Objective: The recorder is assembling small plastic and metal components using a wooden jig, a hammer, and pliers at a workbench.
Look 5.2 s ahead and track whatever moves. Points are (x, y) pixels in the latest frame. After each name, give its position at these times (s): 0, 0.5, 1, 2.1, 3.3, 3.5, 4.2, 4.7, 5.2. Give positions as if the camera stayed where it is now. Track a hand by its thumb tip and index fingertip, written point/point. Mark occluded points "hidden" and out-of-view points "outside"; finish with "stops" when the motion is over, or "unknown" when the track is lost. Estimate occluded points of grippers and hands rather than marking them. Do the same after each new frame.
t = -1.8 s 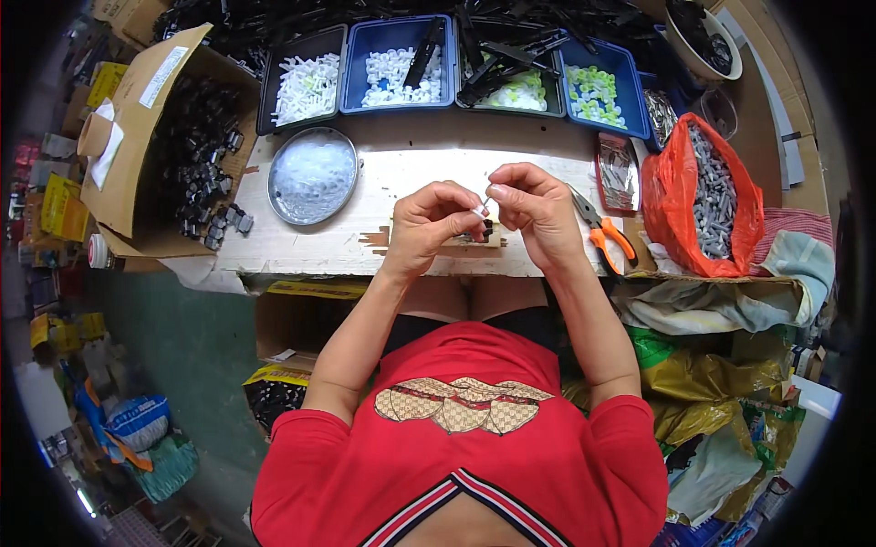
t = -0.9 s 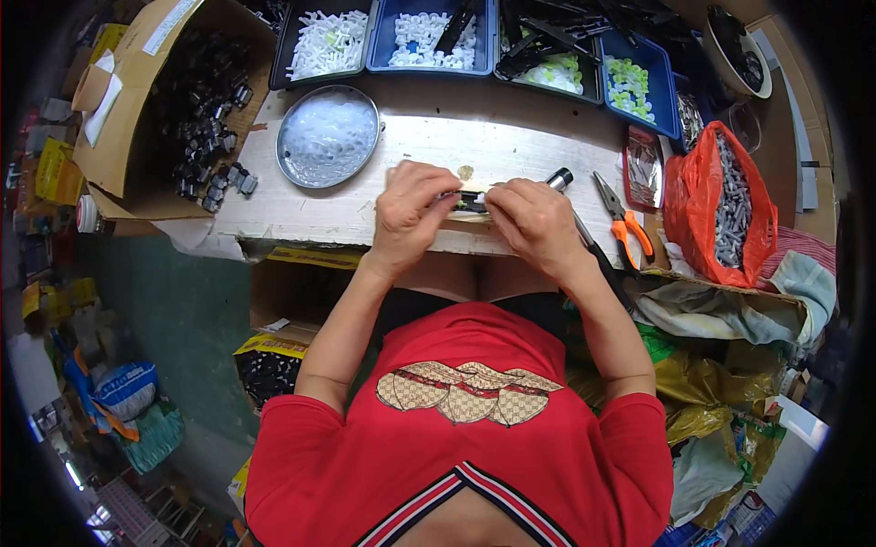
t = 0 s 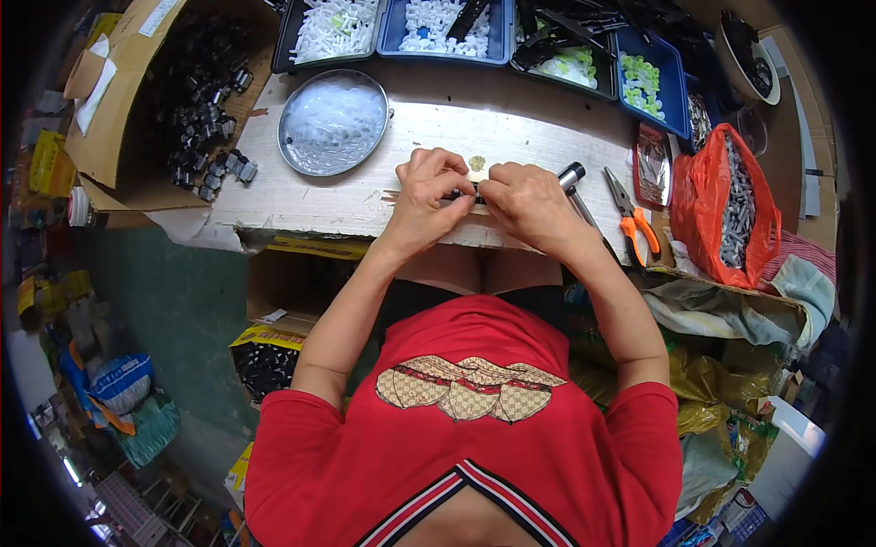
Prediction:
gray plastic piece: hidden hidden hidden hidden (632, 169) (605, 165) (481, 169) (495, 189) (512, 193)
white plastic rod: hidden hidden hidden (339, 14) (350, 144) (359, 141) (453, 169) (477, 189) (483, 188)
left hand: (468, 201)/(468, 197) (473, 204)/(472, 189) (479, 205)/(481, 193) (341, 18)/(346, 21) (352, 150)/(355, 144) (357, 145)/(358, 140) (437, 174)/(442, 163) (468, 198)/(476, 183) (478, 203)/(478, 180)
right hand: (493, 201)/(493, 198) (544, 182)/(545, 171) (723, 199)/(725, 188) (721, 215)/(723, 207) (632, 177)/(636, 162) (612, 175)/(614, 159) (488, 181)/(494, 164) (508, 198)/(510, 180) (533, 201)/(537, 191)

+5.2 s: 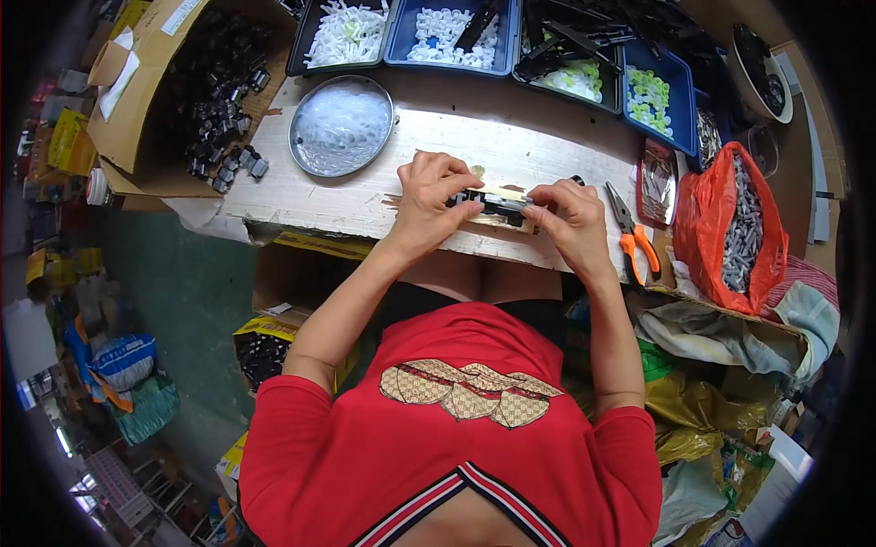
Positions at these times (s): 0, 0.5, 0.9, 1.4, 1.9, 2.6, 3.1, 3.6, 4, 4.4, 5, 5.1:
small mallet with yellow tip: (578, 182) (578, 182) (578, 182) (578, 182) (578, 182) (578, 182) (592, 243) (567, 262) (552, 259) (527, 234) (597, 240) (586, 236)
black plastic cover: hidden hidden hidden (576, 34) (507, 170) (453, 197) (479, 203) (479, 203) (479, 203) (479, 203) (479, 203) (495, 205)
left hand: (476, 210)/(477, 188) (476, 210)/(476, 198) (477, 208)/(476, 204) (474, 215)/(470, 212) (469, 213)/(467, 167) (447, 208)/(453, 170) (426, 208)/(478, 200) (433, 207)/(481, 200) (435, 206)/(479, 201) (438, 197)/(467, 154) (467, 216)/(482, 166) (477, 211)/(500, 181)
right hand: (530, 211)/(535, 201) (519, 212)/(523, 200) (535, 223)/(524, 213) (579, 50)/(586, 45) (517, 185)/(516, 158) (474, 213)/(466, 184) (579, 231)/(584, 215) (544, 232)/(551, 222) (528, 234)/(540, 229) (506, 206)/(513, 198) (576, 205)/(580, 198) (592, 217)/(593, 203)

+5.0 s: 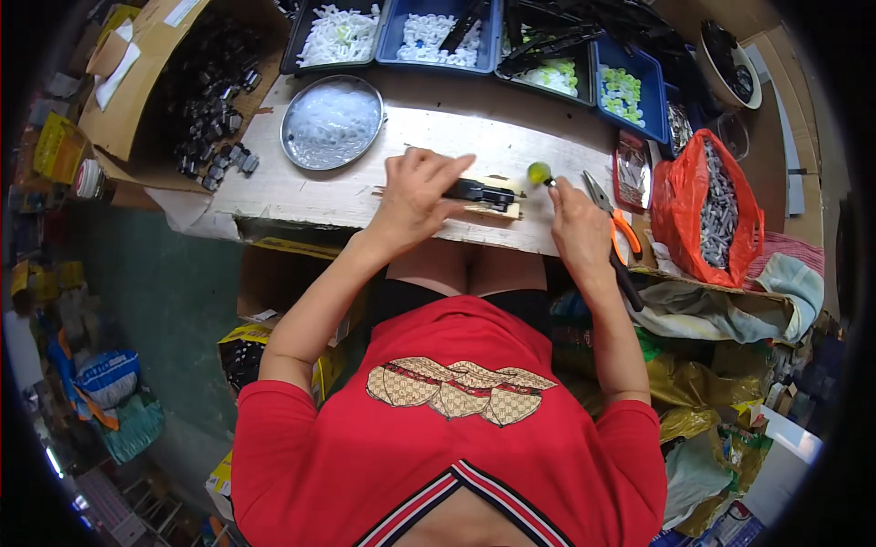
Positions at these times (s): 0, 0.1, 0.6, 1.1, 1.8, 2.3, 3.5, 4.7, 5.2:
orange-handled pliers: (615, 220) (615, 220) (613, 224) (523, 219) (521, 242) (616, 218) stops
black plastic housing: (476, 196) (483, 195) (439, 185) (443, 188) (430, 255) (317, 273) hidden hidden hidden
black plastic cover: (474, 190) (481, 189) (441, 185) (442, 185) (428, 255) (317, 273) hidden hidden hidden
black plastic housing: (461, 27) (461, 27) (461, 27) (461, 27) (461, 27) (461, 27) (480, 157) (468, 192) (459, 196)
small gray and black block: hidden hidden hidden hidden hidden hidden (266, 175) (430, 185) (421, 190)
left hand: (453, 206)/(466, 156) (461, 201)/(483, 171) (441, 150)/(455, 139) (460, 189)/(464, 175) (445, 223)/(462, 238) (331, 271)/(314, 265) (269, 180)/(260, 168) (423, 185)/(422, 179) (437, 62)/(430, 48)
right hand: (555, 192)/(559, 186) (571, 203)/(571, 190) (612, 244)/(620, 226) (538, 257)/(529, 228) (541, 269)/(523, 239) (606, 237)/(617, 221) (490, 170)/(469, 148) (509, 178)/(508, 162) (636, 177)/(633, 170)

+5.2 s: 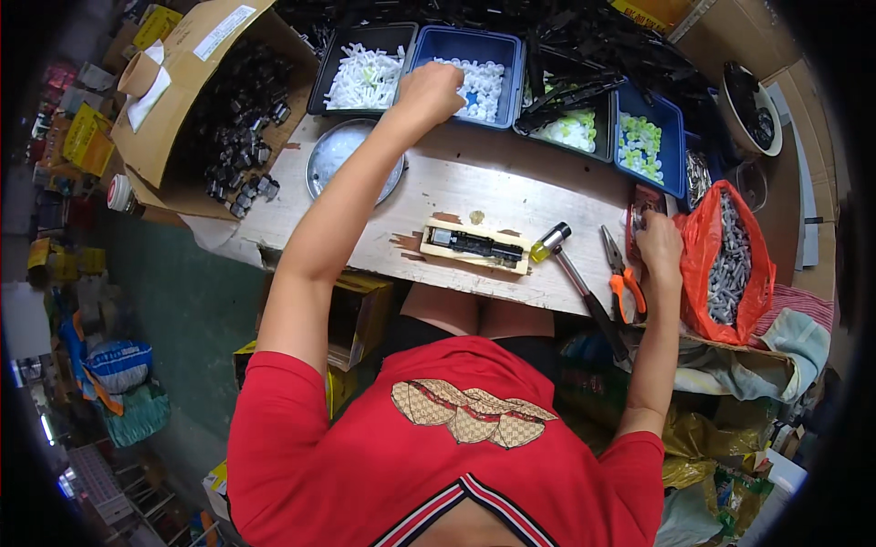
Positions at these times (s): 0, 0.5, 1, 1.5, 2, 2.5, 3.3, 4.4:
small white plastic gear: hidden hidden (490, 106) (485, 103) (491, 229) (478, 230) (466, 235) hidden
thin metal pin: hidden (639, 214) (629, 211) (616, 200) (500, 220) (484, 223) hidden hidden
left hand: (460, 108)/(455, 94) (460, 101)/(459, 94) (488, 111)/(485, 97) (480, 105)/(483, 108) (485, 234)/(498, 211) (473, 235)/(481, 209) (452, 229)/(455, 215) (552, 154)/(556, 152)
right hand: (651, 229)/(649, 220) (648, 220)/(647, 213) (641, 211)/(635, 207) (622, 202)/(616, 193) (513, 216)/(506, 209) (491, 227)/(487, 219) (476, 236)/(479, 234) (650, 232)/(647, 227)

